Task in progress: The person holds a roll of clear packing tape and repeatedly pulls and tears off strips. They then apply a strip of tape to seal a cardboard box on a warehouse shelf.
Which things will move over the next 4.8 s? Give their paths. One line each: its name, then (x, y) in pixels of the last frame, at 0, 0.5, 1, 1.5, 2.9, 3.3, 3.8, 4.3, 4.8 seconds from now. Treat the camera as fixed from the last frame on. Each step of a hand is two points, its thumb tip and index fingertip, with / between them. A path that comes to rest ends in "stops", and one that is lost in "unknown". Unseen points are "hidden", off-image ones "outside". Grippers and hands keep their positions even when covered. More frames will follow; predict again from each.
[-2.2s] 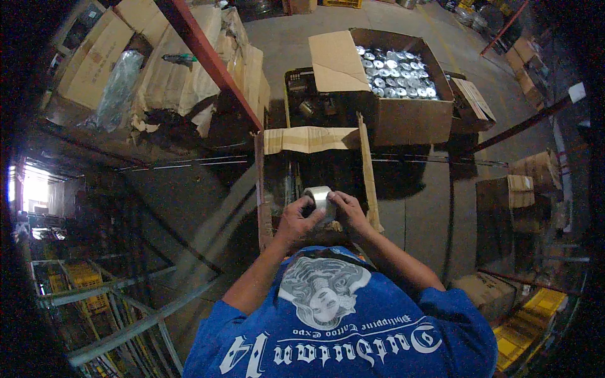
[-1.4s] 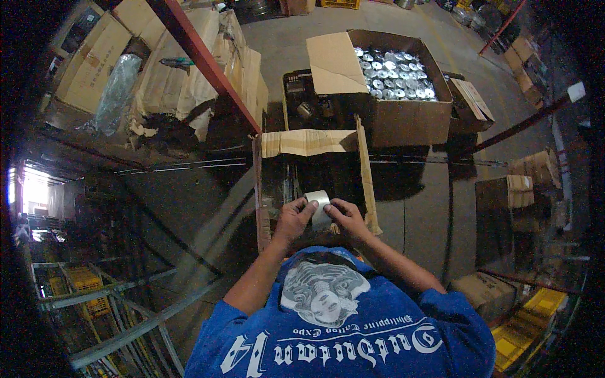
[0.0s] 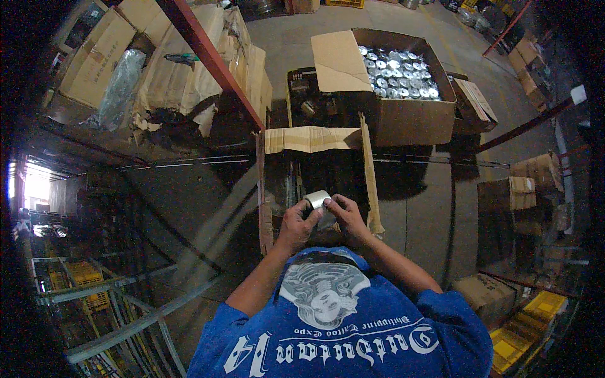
roll of clear packing tape: (319, 202) (317, 204) (319, 202) (319, 202) (321, 204) (323, 197) (325, 215) stops
left hand: (321, 211)/(320, 206) (325, 214)/(322, 207) (326, 213)/(324, 207) (325, 214)/(323, 207) (319, 208)/(321, 200) (321, 205)/(318, 191) (319, 215)/(325, 208) (315, 216)/(321, 210) (314, 221)/(323, 214)
right hand: (327, 200)/(324, 207) (328, 196)/(325, 206) (330, 198)/(327, 206) (332, 201)/(327, 203) (329, 218)/(327, 205) (333, 212)/(333, 199) (337, 220)/(322, 193) (337, 223)/(321, 196) (336, 222)/(320, 200)

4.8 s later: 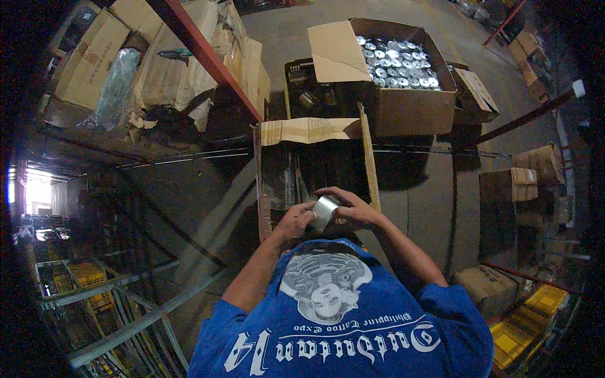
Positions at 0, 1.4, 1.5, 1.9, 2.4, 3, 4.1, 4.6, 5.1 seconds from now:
roll of clear packing tape: (323, 212) (323, 206) (323, 206) (323, 207) (321, 207) (322, 208) (321, 204) (315, 189) (324, 198)
left hand: (313, 214)/(322, 206) (320, 216)/(320, 203) (319, 215)/(320, 203) (320, 217)/(321, 204) (322, 218)/(317, 200) (322, 222)/(319, 205) (324, 215)/(315, 195) (314, 202)/(300, 188) (318, 203)/(317, 180)
right hand: (336, 215)/(319, 192) (334, 214)/(320, 188) (334, 215)/(320, 189) (333, 216)/(320, 190) (331, 216)/(319, 189) (332, 217)/(319, 191) (331, 202)/(325, 181) (320, 211)/(323, 195) (331, 198)/(321, 197)

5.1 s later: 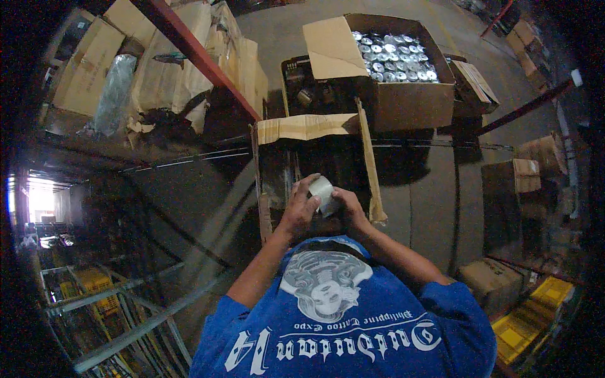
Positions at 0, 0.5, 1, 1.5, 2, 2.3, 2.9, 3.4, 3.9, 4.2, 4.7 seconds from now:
left hand: (317, 200)/(316, 176) (319, 203)/(315, 179) (322, 204)/(317, 180) (323, 203)/(318, 179) (324, 203)/(318, 178) (326, 202)/(320, 177) (329, 201)/(320, 176) (330, 202)/(321, 177) (329, 211)/(322, 176) (327, 213)/(321, 175) (329, 217)/(316, 179)
right hand: (331, 194)/(321, 194) (332, 202)/(325, 194) (328, 215)/(325, 197) (332, 203)/(326, 196) (333, 204)/(330, 197) (337, 197)/(327, 196) (338, 197)/(329, 196) (338, 197)/(328, 195) (337, 200)/(329, 193) (336, 198)/(330, 192) (330, 197)/(325, 193)

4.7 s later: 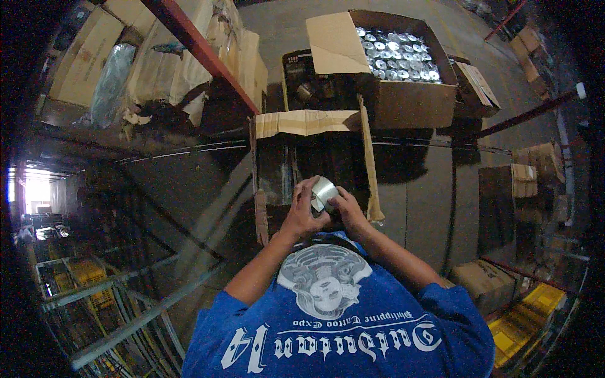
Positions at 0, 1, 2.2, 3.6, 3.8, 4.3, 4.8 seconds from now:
left hand: (327, 216)/(315, 177) (328, 210)/(320, 172) (327, 210)/(320, 171) (317, 195)/(318, 184) (317, 197)/(317, 191) (321, 192)/(319, 181) (319, 190)/(319, 183)

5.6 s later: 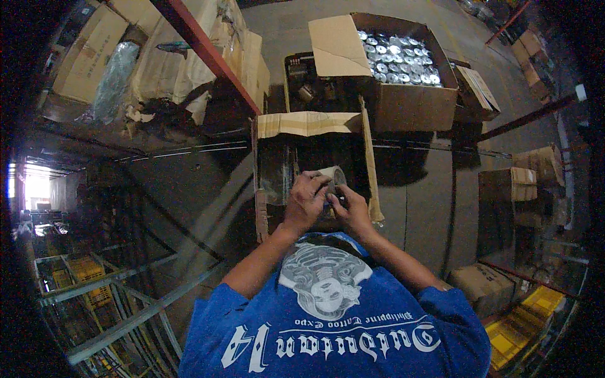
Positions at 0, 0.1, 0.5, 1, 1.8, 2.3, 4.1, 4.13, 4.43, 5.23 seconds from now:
left hand: (324, 189)/(325, 178) (323, 190)/(325, 179) (327, 188)/(326, 179) (324, 191)/(321, 182) (332, 191)/(321, 176) (333, 194)/(324, 181) (331, 201)/(321, 188) (331, 201)/(321, 188) (327, 198)/(320, 186) (326, 196)/(320, 183)
right hand: (329, 196)/(333, 190) (329, 197)/(334, 191) (333, 198)/(337, 192) (333, 208)/(336, 196) (341, 183)/(335, 181) (344, 182)/(334, 186) (342, 186)/(335, 189) (341, 186)/(335, 189) (339, 183)/(333, 182) (336, 185)/(332, 181)

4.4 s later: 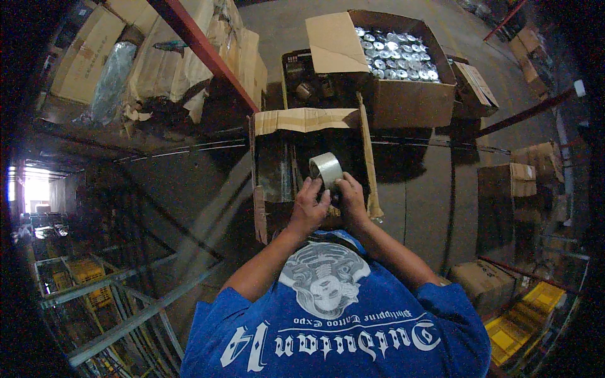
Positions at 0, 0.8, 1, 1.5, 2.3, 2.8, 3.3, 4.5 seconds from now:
left hand: (326, 194)/(319, 181) (325, 191)/(319, 179) (327, 193)/(320, 177) (326, 194)/(322, 177) (326, 193)/(323, 177) (317, 185)/(309, 168) (314, 188)/(316, 176) (318, 187)/(311, 172)
right hand: (338, 178)/(332, 178) (335, 180)/(331, 176) (335, 179)/(331, 176) (333, 180)/(332, 175) (334, 178)/(333, 172) (330, 190)/(330, 176) (325, 191)/(329, 179) (322, 195)/(329, 183)

